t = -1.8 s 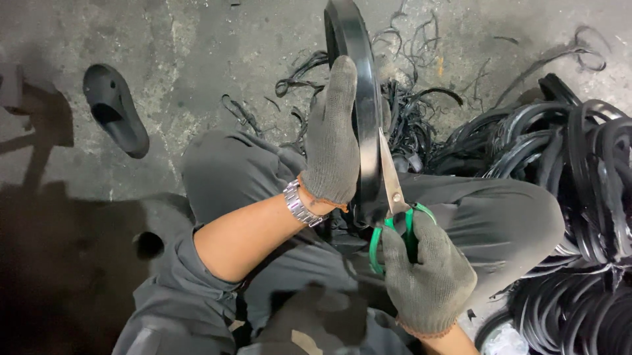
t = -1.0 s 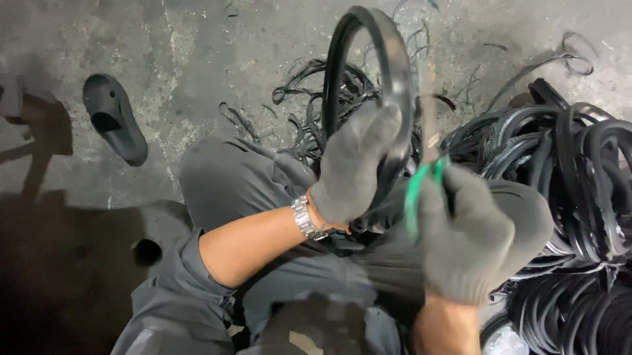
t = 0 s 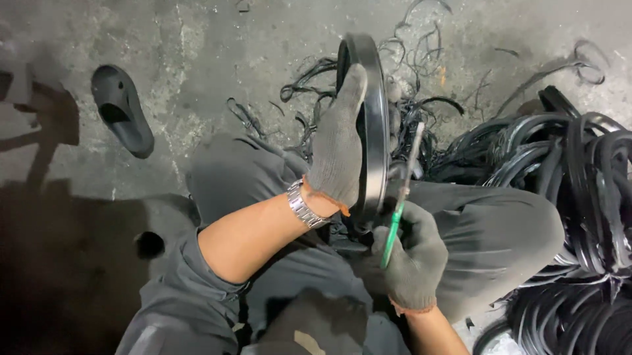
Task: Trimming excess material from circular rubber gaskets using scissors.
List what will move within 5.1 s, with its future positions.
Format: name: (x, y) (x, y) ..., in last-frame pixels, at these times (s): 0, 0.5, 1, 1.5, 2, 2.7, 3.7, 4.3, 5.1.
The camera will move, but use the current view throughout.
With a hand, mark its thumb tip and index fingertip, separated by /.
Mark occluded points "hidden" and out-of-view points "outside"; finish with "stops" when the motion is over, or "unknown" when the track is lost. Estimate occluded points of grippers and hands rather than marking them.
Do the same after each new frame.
green-handled scissors: (401, 201) (392, 228) (390, 223) (391, 220) (391, 219) (391, 214) (394, 206) (398, 202) (403, 196)
black rubber ring gasket: (365, 130) (360, 110) stops
left hand: (356, 71)/(396, 97) (336, 59)/(388, 75) (337, 49)/(386, 75) (346, 54)/(383, 84) (344, 54)/(382, 85) (346, 68)/(374, 97) (351, 81)/(377, 83) (379, 114)/(375, 83) (374, 107)/(386, 104)
right hand: (379, 227)/(395, 207) (385, 252)/(405, 233) (380, 245)/(405, 227) (380, 244)/(405, 225) (380, 244)/(405, 225) (380, 239)/(407, 220) (385, 235)/(407, 215) (387, 231)/(408, 212) (393, 227)/(414, 208)

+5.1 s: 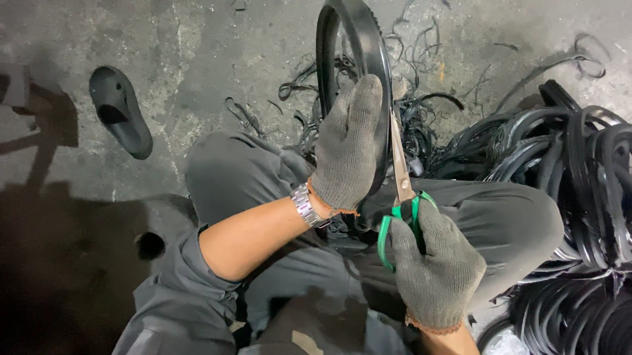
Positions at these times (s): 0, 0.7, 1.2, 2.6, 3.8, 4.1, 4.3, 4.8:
green-handled scissors: (405, 189) (408, 175) (464, 143) (387, 202) (397, 210) (392, 205) stops
black rubber ring gasket: (355, 102) (357, 109) (386, 119) (362, 115) (353, 109) (352, 103) (359, 104) (350, 104)
left hand: (374, 96)/(387, 93) (372, 94)/(392, 98) (399, 118)/(410, 123) (331, 60)/(376, 79) (328, 65)/(371, 79) (321, 61)/(369, 82) (334, 63)/(376, 90) (368, 98)/(353, 65)
right hand: (394, 222)/(416, 202) (399, 208)/(419, 185) (463, 163)/(437, 152) (370, 225)/(403, 210) (386, 229)/(408, 221) (382, 227)/(407, 209) stops

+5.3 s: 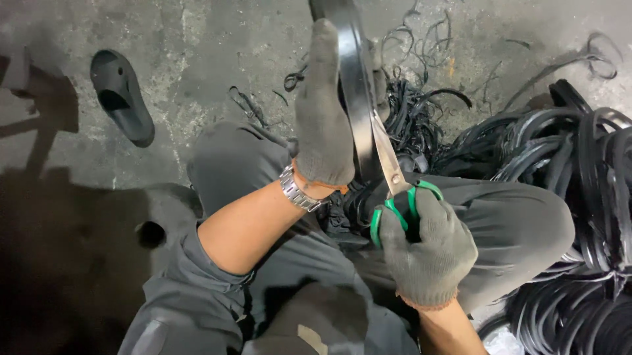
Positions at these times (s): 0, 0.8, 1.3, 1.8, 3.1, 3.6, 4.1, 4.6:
green-handled scissors: (397, 184) (398, 176) (399, 180) (408, 183) (393, 186) (419, 188) (510, 190) (627, 217)
black rubber ring gasket: (352, 84) (361, 96) (357, 96) (354, 94) (363, 109) (366, 104) (362, 98) (449, 110)
left hand: (317, 40)/(377, 55) (348, 73)/(377, 70) (350, 73)/(377, 70) (353, 70)/(382, 77) (354, 80)/(377, 79) (346, 53)/(390, 81) (323, 108)/(346, 123) (291, 60)/(319, 60)
right hand: (386, 208)/(415, 191) (377, 208)/(416, 185) (383, 212)/(406, 196) (396, 214)/(413, 197) (375, 214)/(411, 193) (409, 205)/(416, 187) (482, 192)/(458, 191) (575, 234)/(554, 191)

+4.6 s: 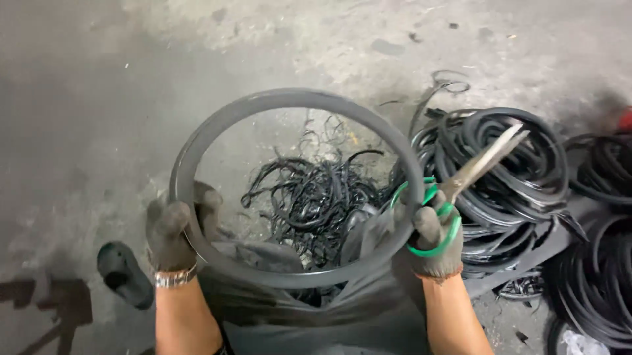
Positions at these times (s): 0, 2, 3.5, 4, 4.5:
green-handled scissors: (450, 189) outside hidden hidden hidden
black rubber ring gasket: (296, 187) outside hidden hidden hidden
left hand: (175, 213)/(204, 200) (213, 181)/(216, 183) (280, 206)/(275, 199) (287, 205)/(281, 204) (290, 199)/(291, 192)
right hand: (425, 219)/(411, 195) outside unknown

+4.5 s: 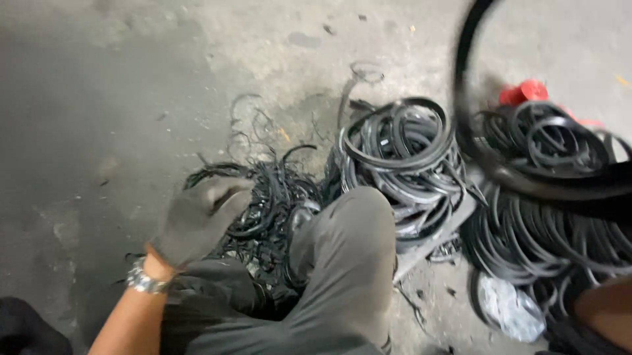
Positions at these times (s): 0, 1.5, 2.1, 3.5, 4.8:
green-handled scissors: hidden (252, 163) (251, 153) (286, 86) (241, 154)
black rubber ring gasket with ragged edges: (553, 99) (210, 186) (213, 179) (84, 177) (196, 179)
thin black rubber strip: hidden hidden hidden (247, 128) (187, 107)
left hand: (246, 198)/(244, 188) (218, 168)/(223, 165) (227, 176)/(232, 174) (34, 161)/(55, 157) (197, 147)/(228, 155)
right hand: (550, 140)/(560, 134) (227, 160)/(231, 151) (229, 151)/(242, 148) (268, 97)/(280, 90) (208, 170)/(212, 151)

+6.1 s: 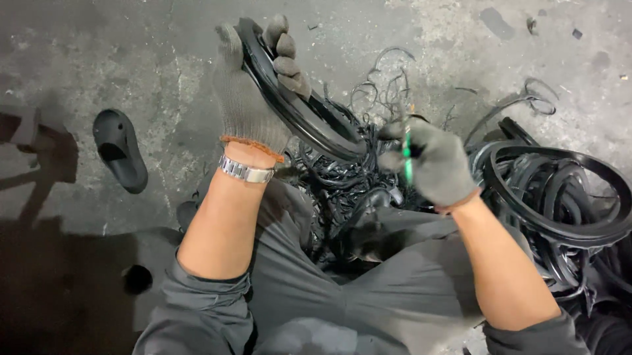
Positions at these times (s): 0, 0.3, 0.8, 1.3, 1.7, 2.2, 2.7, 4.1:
green-handled scissors: (407, 148) (358, 167) (425, 133) (499, 84) (466, 96) (533, 70) (509, 87) (426, 175)
black rubber ring gasket with ragged edges: (299, 94) (296, 100) (302, 110) (329, 108) (351, 84) (407, 69) (406, 86) (336, 151)
left hand: (214, 28)/(277, 23) (212, 32)/(274, 28) (280, 43)/(327, 64) (312, 41)/(356, 82) (254, 49)/(328, 94) (264, 36)/(307, 42) (291, 32)/(346, 63) (318, 131)/(363, 127)
right hand: (381, 164)/(391, 140) (360, 174)/(370, 163) (384, 152)/(383, 153) (486, 90)/(498, 104) (455, 95)/(450, 113) (493, 80)/(493, 82) (486, 89)/(486, 99) (392, 196)/(411, 177)

